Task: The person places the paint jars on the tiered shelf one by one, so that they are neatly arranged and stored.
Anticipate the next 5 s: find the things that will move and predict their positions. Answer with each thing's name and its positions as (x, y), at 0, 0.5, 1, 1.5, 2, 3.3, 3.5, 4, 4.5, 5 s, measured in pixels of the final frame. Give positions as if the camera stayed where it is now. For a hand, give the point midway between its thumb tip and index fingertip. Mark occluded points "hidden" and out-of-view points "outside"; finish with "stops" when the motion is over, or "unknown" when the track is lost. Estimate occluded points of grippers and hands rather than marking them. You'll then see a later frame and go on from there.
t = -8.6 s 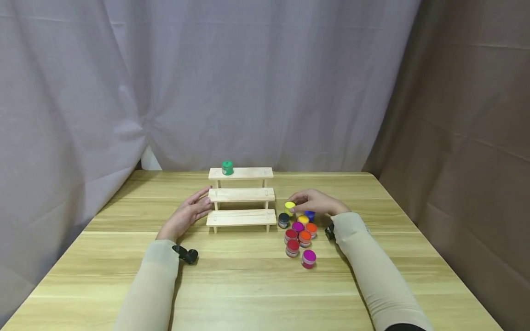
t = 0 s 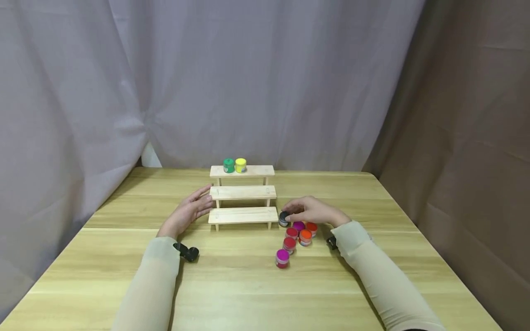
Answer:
black paint jar: (284, 219) (284, 218) (284, 218) (284, 219) (285, 218) (285, 214) (286, 214) (287, 213) (286, 206) (282, 189)
right hand: (293, 215) (293, 216) (291, 218) (292, 218) (292, 218) (292, 215) (293, 214) (293, 213) (294, 206) (289, 191)

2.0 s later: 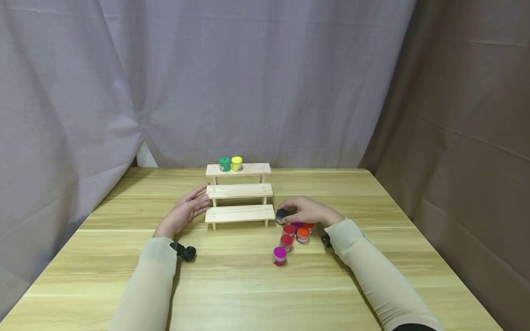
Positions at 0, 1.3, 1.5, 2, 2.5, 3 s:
black paint jar: (282, 216) (282, 212) (283, 212) (283, 211) (283, 204) (278, 187)
right hand: (289, 216) (289, 212) (290, 212) (290, 211) (290, 204) (285, 189)

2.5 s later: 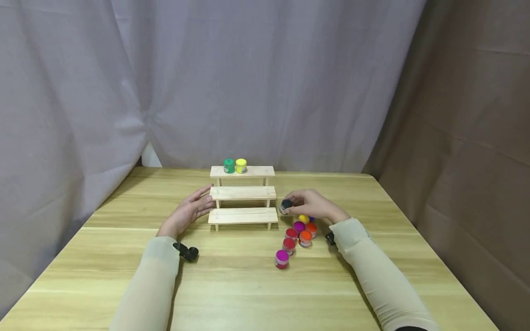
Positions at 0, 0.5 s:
black paint jar: (286, 207) (282, 190)
right hand: (293, 207) (289, 192)

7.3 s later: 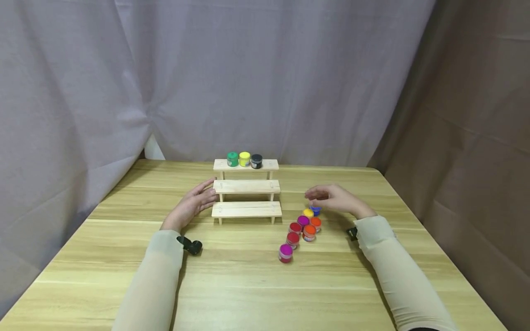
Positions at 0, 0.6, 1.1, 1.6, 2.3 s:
blue paint jar: (316, 211) (316, 208) (314, 204) (309, 200) (299, 189)
right hand: (316, 199) (321, 207) (320, 203) (314, 197) (304, 187)

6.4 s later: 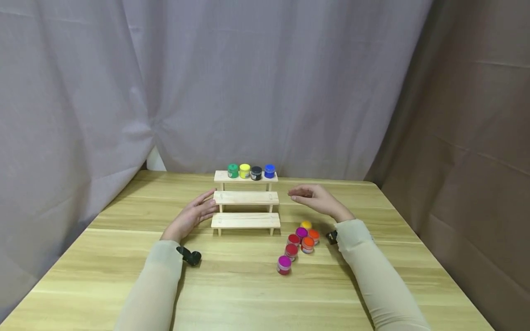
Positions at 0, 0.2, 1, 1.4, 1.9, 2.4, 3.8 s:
right hand: (299, 194) (300, 198) (299, 223) (308, 226) (315, 223) stops

